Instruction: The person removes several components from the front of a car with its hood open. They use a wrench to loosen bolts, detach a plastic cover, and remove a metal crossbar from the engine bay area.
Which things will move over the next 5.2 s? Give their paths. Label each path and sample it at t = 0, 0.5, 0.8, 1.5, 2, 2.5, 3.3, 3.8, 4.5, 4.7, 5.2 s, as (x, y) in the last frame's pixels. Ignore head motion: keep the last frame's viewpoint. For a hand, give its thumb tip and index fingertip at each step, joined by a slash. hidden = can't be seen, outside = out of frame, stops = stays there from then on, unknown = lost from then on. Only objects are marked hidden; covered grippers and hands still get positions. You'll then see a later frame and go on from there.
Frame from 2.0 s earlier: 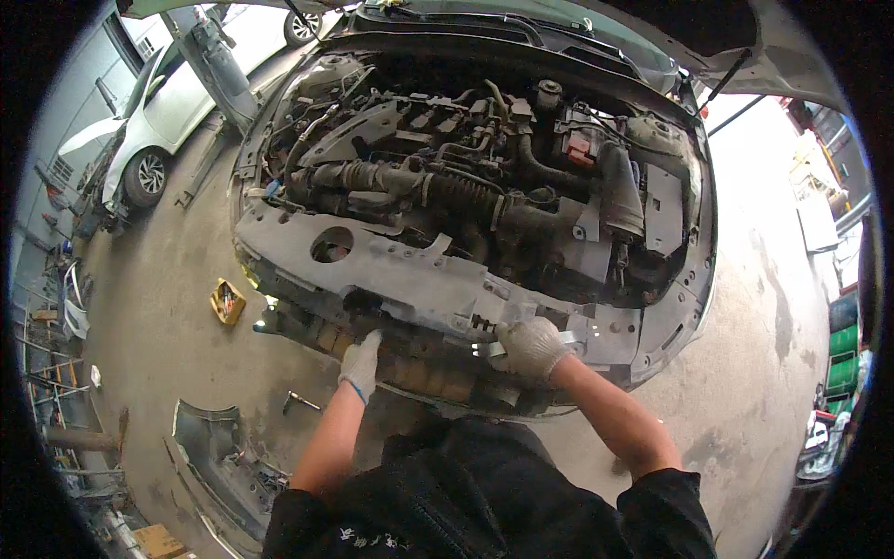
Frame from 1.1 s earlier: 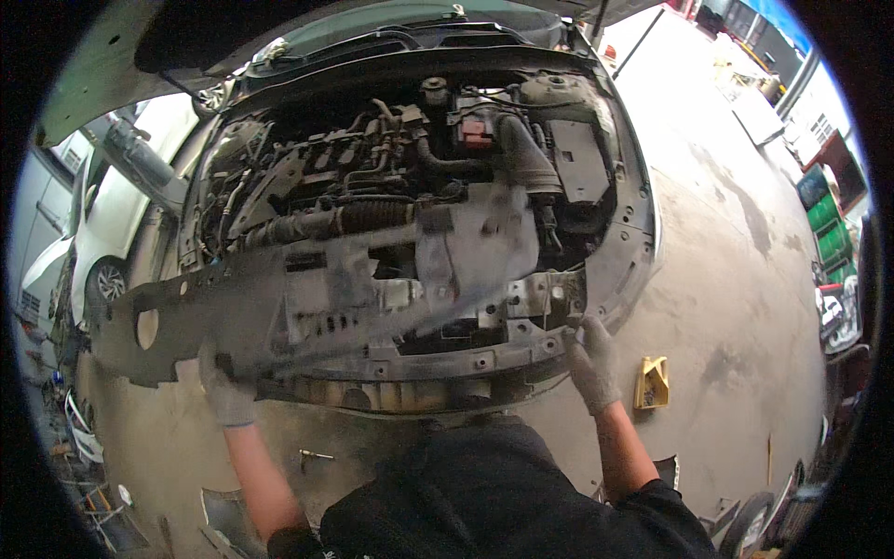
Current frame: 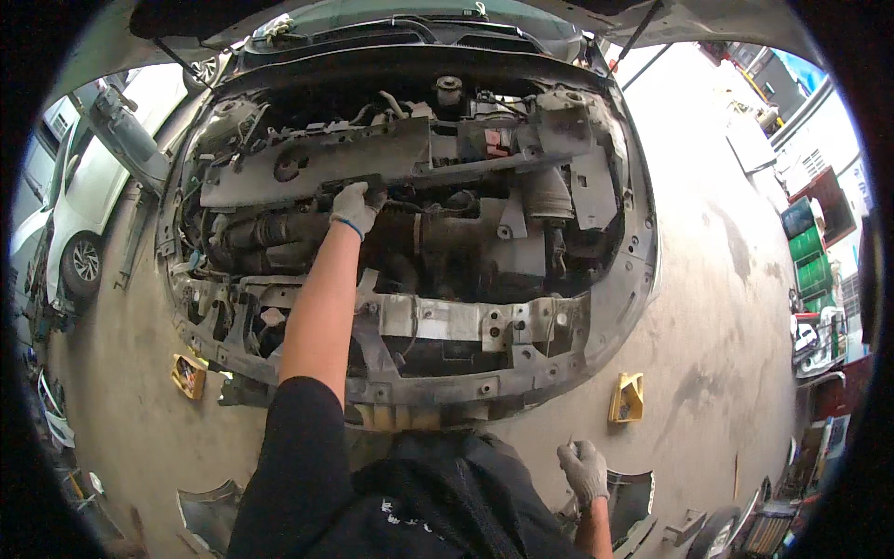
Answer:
metal clip pry tool: (573, 449) (508, 365) (469, 321) (464, 299) (461, 329) (552, 309) (417, 376) (302, 339) (211, 300) (218, 310) hidden
left hand: (367, 178)/(371, 176) (323, 342)/(312, 325) (322, 351)/(313, 338) (320, 352)/(314, 340) (323, 346)/(321, 345) (383, 426)/(368, 404) (368, 517)/(365, 515) (284, 532)/(287, 532) (222, 516)/(226, 515) (191, 480)/(195, 479) (179, 322)/(185, 304)
right hand: (567, 450)/(575, 450) (518, 388)/(517, 384) (483, 345)/(490, 337) (490, 336)/(492, 328) (481, 346)/(488, 344) (572, 327)/(575, 324) (434, 387)/(443, 364) (331, 394)/(333, 383) (227, 320)/(234, 318) (229, 324)/(238, 325) (198, 335)/(204, 332)

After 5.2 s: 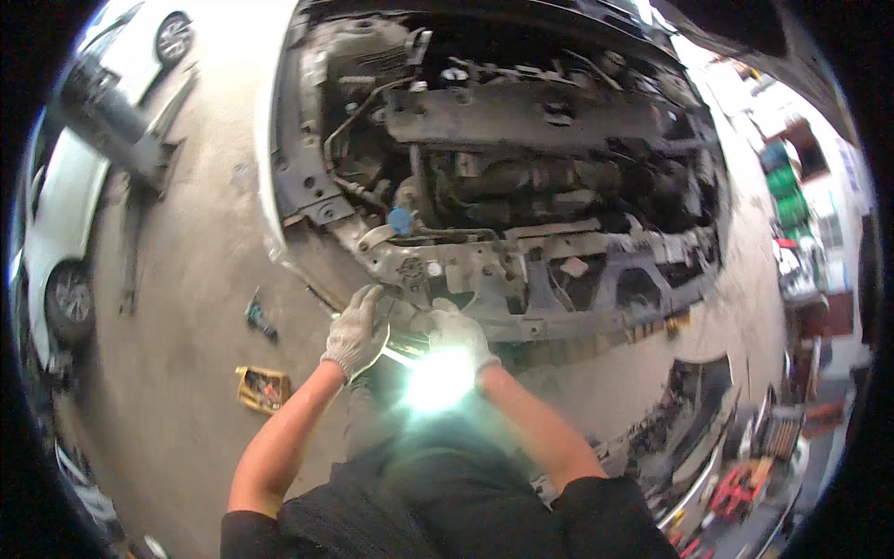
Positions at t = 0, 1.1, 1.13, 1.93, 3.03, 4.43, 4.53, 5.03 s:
metal clip pry tool: hidden (284, 335) (271, 339) (231, 426) hidden hidden hidden hidden
teal cordless impact driver: (258, 316) (258, 316) (258, 316) (258, 316) (250, 325) (585, 323) (566, 312) (521, 275)
left hand: (385, 328)/(379, 298) (291, 344)/(293, 350) (279, 341)/(280, 348) (226, 417)/(231, 416) (253, 422)/(252, 417) (411, 395)/(403, 378) (414, 375)/(406, 356) (433, 341)/(430, 318)
right hand: (438, 333)/(434, 326) (397, 431)/(395, 428) (405, 437)/(403, 435) (368, 444)/(369, 439) (256, 337)/(264, 325) (561, 332)/(559, 320) (546, 317)/(545, 307) (514, 296)/(540, 296)

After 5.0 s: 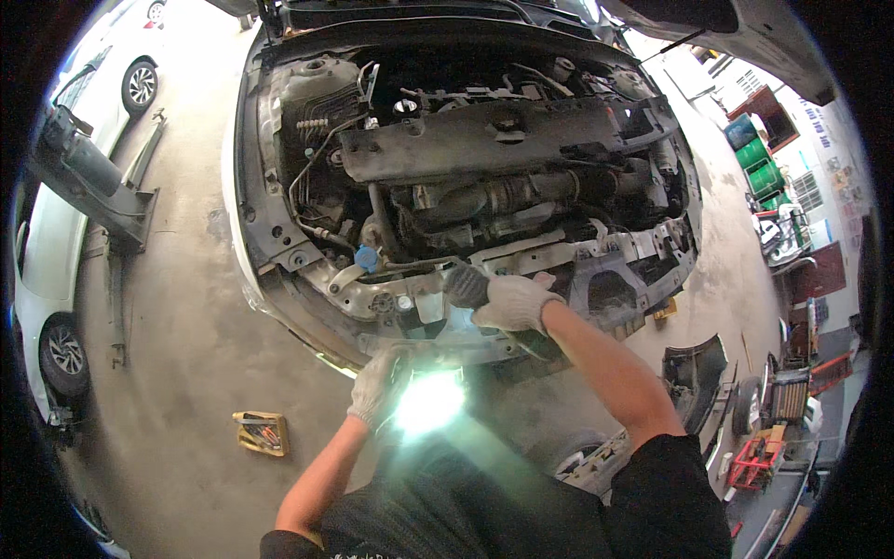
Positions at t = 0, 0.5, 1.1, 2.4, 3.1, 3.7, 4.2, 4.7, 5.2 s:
teal cordless impact driver: (482, 296) (492, 307) (485, 314) (600, 400) (576, 367) (532, 263) (543, 289) (531, 301) (545, 328)
left hand: (408, 370)/(402, 348) (446, 301)/(455, 285) (445, 296)/(441, 286) (412, 336)/(415, 320) (419, 330)/(413, 320) (444, 306)/(444, 297) (495, 282)/(495, 270) (483, 286)/(484, 279) (495, 292)/(489, 284)
right hand: (479, 317)/(506, 313) (475, 321)/(495, 334) (469, 329)/(485, 333) (585, 406)/(586, 393) (563, 376)/(560, 367) (521, 289)/(527, 288) (530, 304)/(532, 300) (525, 313)/(531, 303) (532, 340)/(536, 321)

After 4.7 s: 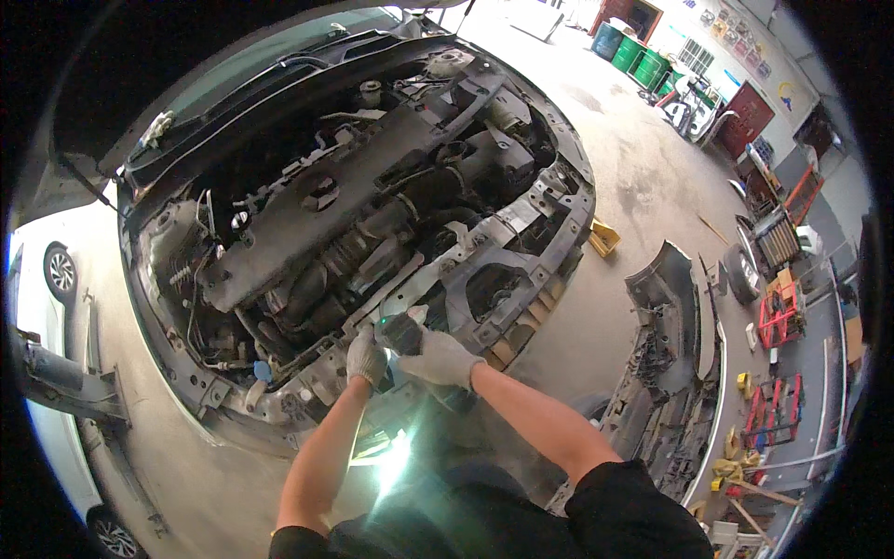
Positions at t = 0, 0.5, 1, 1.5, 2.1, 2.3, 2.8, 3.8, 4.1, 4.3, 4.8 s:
teal cordless impact driver: (409, 344) (421, 368) (397, 334) (446, 368) (521, 409) (538, 401) (576, 340) (565, 331) (563, 335) (547, 341) (472, 404)
left hand: (379, 343)/(377, 335) (382, 348)/(375, 342) (373, 342)/(368, 337) (326, 366)/(323, 361) (349, 348)/(354, 344) (373, 331)/(375, 327) (387, 301)/(377, 300) (358, 390)/(334, 405) (362, 390)/(338, 402) (363, 389)/(343, 403) (377, 413)/(345, 401)
right hand: (403, 360)/(414, 344) (415, 385)/(422, 361) (402, 353)/(410, 341) (446, 377)/(451, 371) (515, 425)/(509, 410) (532, 423)/(528, 407) (562, 379)/(551, 363) (555, 366)/(546, 353) (551, 364)/(544, 349) (546, 363)/(537, 348) (493, 390)/(482, 374)

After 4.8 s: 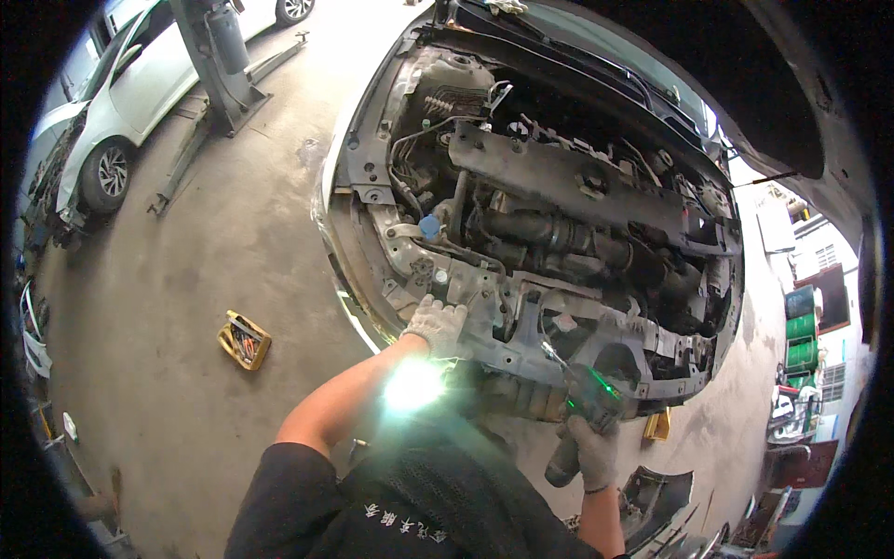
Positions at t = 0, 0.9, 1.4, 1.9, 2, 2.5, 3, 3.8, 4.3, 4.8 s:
teal cordless impact driver: (592, 407) (535, 457) (589, 435) (624, 355) (617, 347) (609, 352) stops
left hand: (468, 344)/(456, 311) (402, 281)/(393, 266) (402, 286)/(393, 252) (403, 288)/(411, 253) (403, 288)/(406, 254) (402, 296)/(412, 294) (401, 283)/(407, 282) (402, 294)/(411, 293) (406, 294)/(416, 285) (340, 269)/(348, 282)
right hand: (576, 417)/(580, 400) (522, 475)/(558, 450) (569, 444)/(603, 434) (594, 360)/(626, 349) (594, 359)/(626, 352) (423, 279)/(457, 288) (420, 284)/(454, 282) (416, 286)/(452, 286) (423, 284)/(459, 283) (414, 290)/(448, 290)

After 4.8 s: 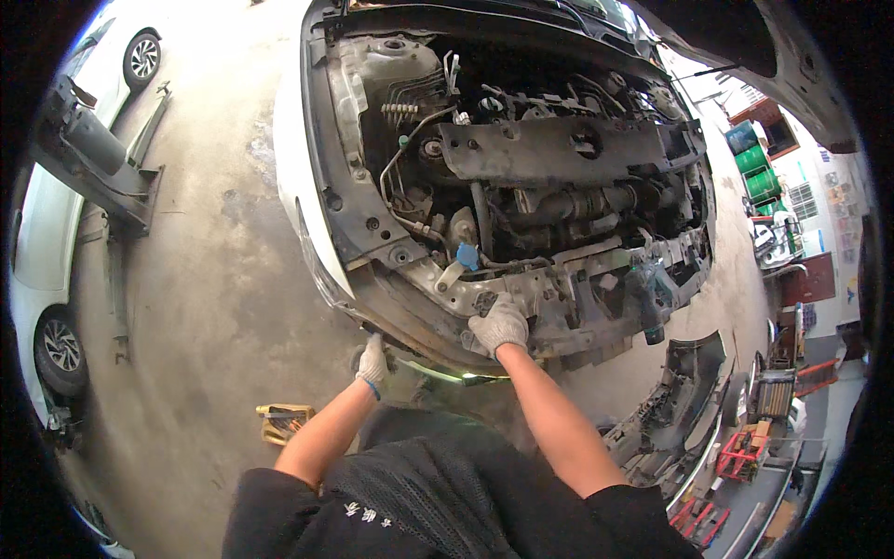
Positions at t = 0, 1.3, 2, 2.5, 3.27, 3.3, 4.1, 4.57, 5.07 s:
LED work light: (469, 377) (469, 377) (467, 373) (466, 371) (480, 391) (480, 394) (666, 394) (657, 273) (660, 271)
left hand: (380, 331)/(394, 339) (390, 317)/(416, 312) (453, 342)/(449, 318) (460, 333)/(448, 326) (460, 334)/(449, 329) (463, 335)/(452, 329) (447, 352)/(444, 340) (332, 418)/(328, 416) (346, 417)/(342, 414)
right hand: (477, 322)/(503, 303) (487, 312)/(513, 293) (528, 381)/(540, 376) (479, 368)/(484, 370) (445, 390)/(443, 394) (447, 391)/(444, 396) (677, 362)/(682, 343) (663, 218)/(665, 212) (673, 219)/(673, 217)

